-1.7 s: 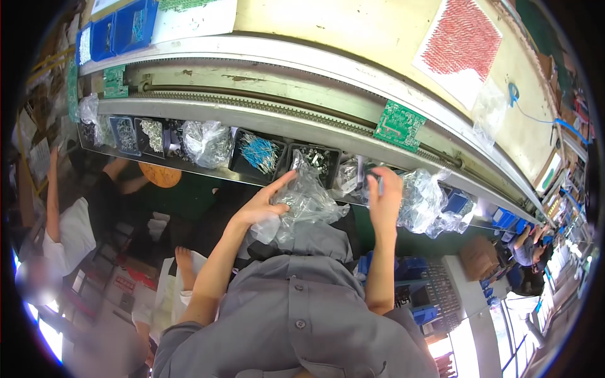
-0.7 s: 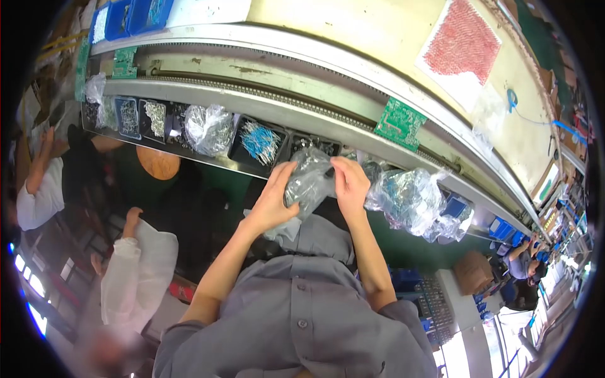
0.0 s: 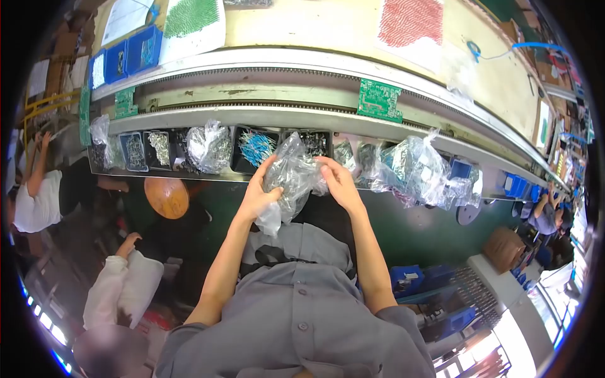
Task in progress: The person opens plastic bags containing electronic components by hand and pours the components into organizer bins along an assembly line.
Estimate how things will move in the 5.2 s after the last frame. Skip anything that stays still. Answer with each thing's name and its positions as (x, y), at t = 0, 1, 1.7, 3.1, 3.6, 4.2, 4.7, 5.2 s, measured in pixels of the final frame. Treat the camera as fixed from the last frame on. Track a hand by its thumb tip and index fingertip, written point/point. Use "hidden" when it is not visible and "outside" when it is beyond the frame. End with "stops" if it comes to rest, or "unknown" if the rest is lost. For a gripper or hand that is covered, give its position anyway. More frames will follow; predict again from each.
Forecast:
crumpled clear plastic bag: (291, 178) (296, 180) (281, 170) (237, 201) (293, 199) (290, 201) (282, 209) (269, 184)
small bag of black and silver components: (346, 159) (346, 159) (356, 161) (361, 159) (375, 163) (388, 159) (320, 26) (306, 13)
left hand: (281, 190)/(276, 157) (292, 189)/(286, 156) (269, 171)/(271, 154) (233, 181)/(235, 171) (291, 170)/(285, 176) (287, 175)/(281, 178) (276, 181)/(273, 181) (244, 160)/(253, 164)
right hand: (320, 169)/(317, 161) (308, 178)/(306, 166) (379, 159)/(375, 151) (369, 160)/(375, 154) (386, 166)/(392, 165) (401, 160)/(405, 159) (330, 18)/(342, 15) (264, 116)/(263, 103)

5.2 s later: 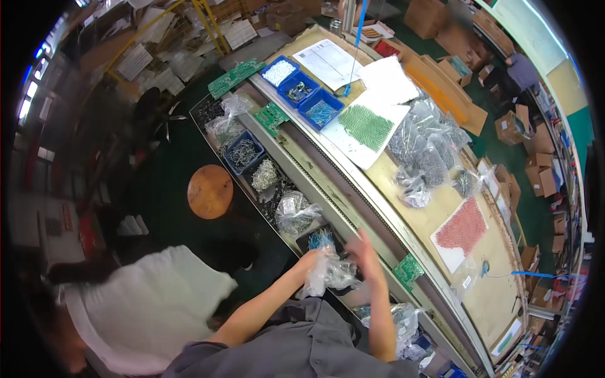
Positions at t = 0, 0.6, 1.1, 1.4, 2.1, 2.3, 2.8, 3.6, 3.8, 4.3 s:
crumpled clear plastic bag: (329, 272) (389, 305) (363, 316) (346, 315) (335, 291) (341, 303) (346, 310) (366, 306) hidden hidden
left hand: (328, 248)/(330, 254) (371, 305)/(379, 298) (376, 297)/(380, 312) (357, 300)/(359, 307) (360, 276)/(350, 283) (362, 293)/(359, 296) (360, 306)/(363, 298) (383, 302)/(381, 297) (396, 325)/(399, 309) (403, 328)/(406, 327)
right hand: (370, 240)/(366, 229) (396, 302)/(398, 298) (359, 320)/(369, 312) (341, 322)/(360, 310) (383, 355)/(392, 356) (396, 357)/(403, 358) (384, 343)/(407, 335) (404, 343)/(409, 341) (396, 344)/(402, 342) (402, 334)/(411, 331)

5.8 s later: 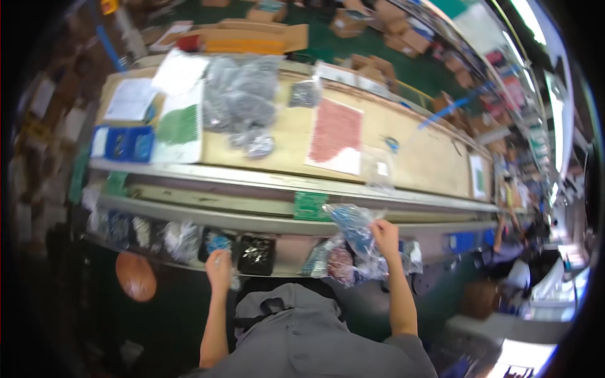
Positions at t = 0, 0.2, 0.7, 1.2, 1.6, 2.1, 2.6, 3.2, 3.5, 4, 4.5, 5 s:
crumpled clear plastic bag: (233, 279) (228, 275) (277, 288) (323, 299) (320, 280) hidden hidden hidden hidden hidden hidden hidden
small bag of black and silver components: (257, 145) (257, 145) (257, 145) (257, 145) (257, 145) (257, 145) (257, 145) (268, 152) (264, 137) stops
clear bag of blue components: (354, 225) (365, 220) (377, 143) (383, 113) (387, 117) stops
empty clear bag with white label: (379, 169) (379, 169) (379, 169) (379, 169) (378, 167) (315, 258) (268, 332) (287, 341) (294, 331) (283, 320) (307, 298) (301, 296)
clear bag for red components: (341, 265) (341, 265) (341, 265) (341, 265) (341, 265) (341, 265) (341, 265) (341, 265) (341, 265) (341, 265) (334, 263) (298, 273)
left hand: (226, 253)/(228, 255) (219, 248)/(221, 251) (263, 265)/(266, 269) (303, 283)/(305, 285) (304, 263)/(306, 265) (298, 271)/(310, 254) (271, 327)/(271, 327) (277, 342)/(276, 335) (291, 322)/(279, 323) (263, 310)/(267, 310) (330, 288)/(336, 271) (302, 284)/(303, 280)
right hand: (371, 225)/(374, 226) (385, 219)/(388, 222) (395, 138)/(398, 142) (395, 113)/(396, 107) (380, 184)/(380, 169) (331, 279)/(327, 274) (295, 176)/(285, 166) (276, 132)/(275, 132) (273, 126)/(277, 110) (368, 260)/(371, 248) (351, 288)/(351, 287) (384, 273)/(392, 267)

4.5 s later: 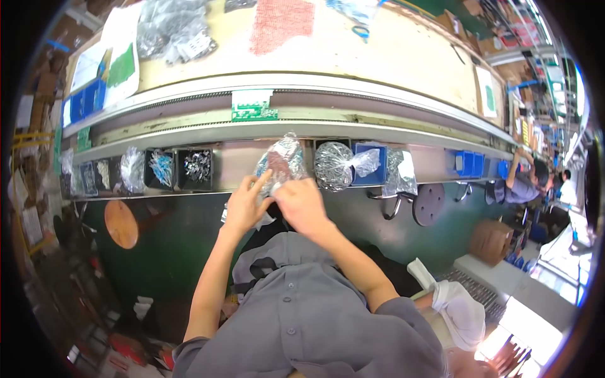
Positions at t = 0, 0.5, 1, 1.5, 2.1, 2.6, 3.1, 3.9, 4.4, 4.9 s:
empty clear bag with white label: (236, 215) (230, 212) (237, 198) (232, 176) (242, 200) (248, 223) (272, 228) (327, 203) (322, 205) (322, 201)
clear bag for red components: (279, 170) (235, 186) (255, 164) (274, 157) (252, 160) (261, 177) (289, 172) (337, 157) (333, 165) (335, 158)
knotted bag of dark gray components: (336, 164) (336, 164) (344, 170) (388, 165) (382, 167) (389, 172) stops
left hand: (264, 201)/(267, 176) (224, 195)/(227, 190) (244, 171)/(239, 169) (270, 160)/(260, 156) (243, 173)/(239, 173) (226, 187)/(237, 190) (263, 187)/(275, 192) (347, 178)/(342, 171) (336, 175)/(332, 174) (329, 169)/(329, 169)
right hand: (281, 200)/(281, 198) (353, 186)/(367, 180) (368, 163)/(359, 165) (401, 157)/(392, 160) (389, 177)/(403, 167) (338, 188)/(339, 180) (316, 197)/(323, 182) (345, 163)/(344, 166) (340, 174)/(344, 176) (339, 169)/(342, 172)

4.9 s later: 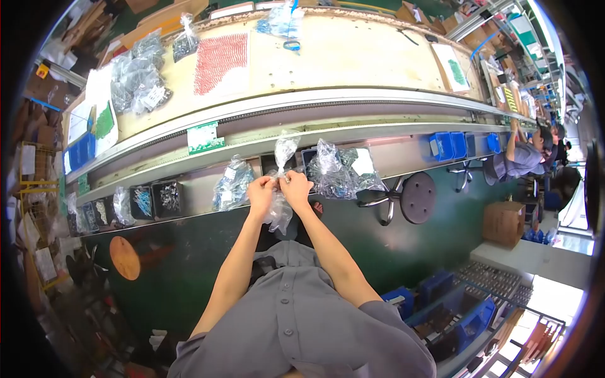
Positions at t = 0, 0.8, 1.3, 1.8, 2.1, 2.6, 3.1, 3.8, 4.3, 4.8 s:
empty clear bag with white label: (279, 214) (259, 203) (256, 204) (265, 210) (263, 212) (265, 212) (281, 227) (287, 226) (284, 226) (280, 227)
left hand: (272, 181)/(273, 181) (258, 170)/(260, 174) (255, 173)/(256, 174) (269, 182)/(263, 182) (267, 182)/(262, 183) (270, 186)/(263, 186) (288, 198)/(281, 204) (287, 198)/(286, 201) (286, 198)/(285, 203) (279, 199)/(281, 204)
right hand: (281, 179)/(287, 181) (296, 168)/(302, 166) (302, 166)/(299, 161) (274, 169)/(280, 163) (284, 165)/(286, 164) (288, 170)/(291, 161) (286, 157)/(289, 157) (285, 155)/(291, 155) (283, 154)/(290, 155) (301, 170)/(302, 163)

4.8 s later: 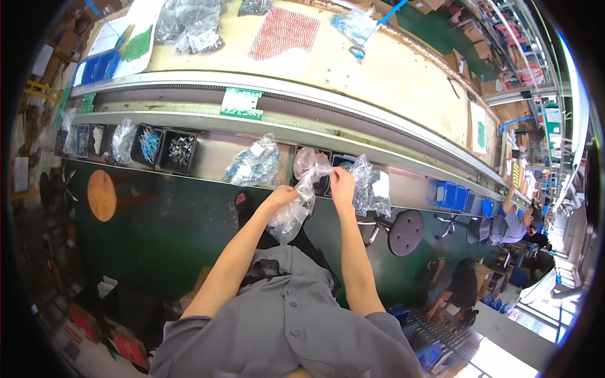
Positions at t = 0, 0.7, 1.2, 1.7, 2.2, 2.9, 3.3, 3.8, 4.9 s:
empty clear bag with white label: (288, 220) (269, 226) (256, 226) (247, 218) (249, 213) (281, 199) (278, 202) (236, 204) (275, 203)
clear bag for red components: (311, 166) (276, 186) (245, 196) (236, 193) (254, 195) hidden hidden hidden hidden
knotted bag of dark gray components: (360, 184) (360, 184) (360, 184) (353, 178) (378, 186) (385, 190) stops
black plastic bin: (312, 170) (312, 170) (312, 170) (312, 170) (312, 170) (311, 168) (305, 164) (261, 157) (307, 169)
blue plastic bin: (344, 163) (344, 163) (344, 163) (338, 174) (363, 181) (371, 181) stops
white-labelled bag of dark components: (379, 192) (379, 192) (379, 192) (379, 192) (400, 195) (407, 195) stops
left hand: (298, 192)/(296, 198) (268, 189)/(278, 189) (258, 202)/(260, 192) (231, 184)/(244, 184) (251, 187)/(255, 182) (294, 175)/(284, 174) (289, 174)/(280, 173) (242, 175)/(236, 174) (293, 181)/(276, 176)
right hand: (330, 173)/(334, 167) (280, 213)/(287, 210) (277, 221)/(274, 214) (341, 186)/(349, 169) (372, 192)/(373, 176) (325, 190)/(327, 189) (330, 180)/(333, 179) (303, 182)/(304, 182) (456, 302)/(460, 286)

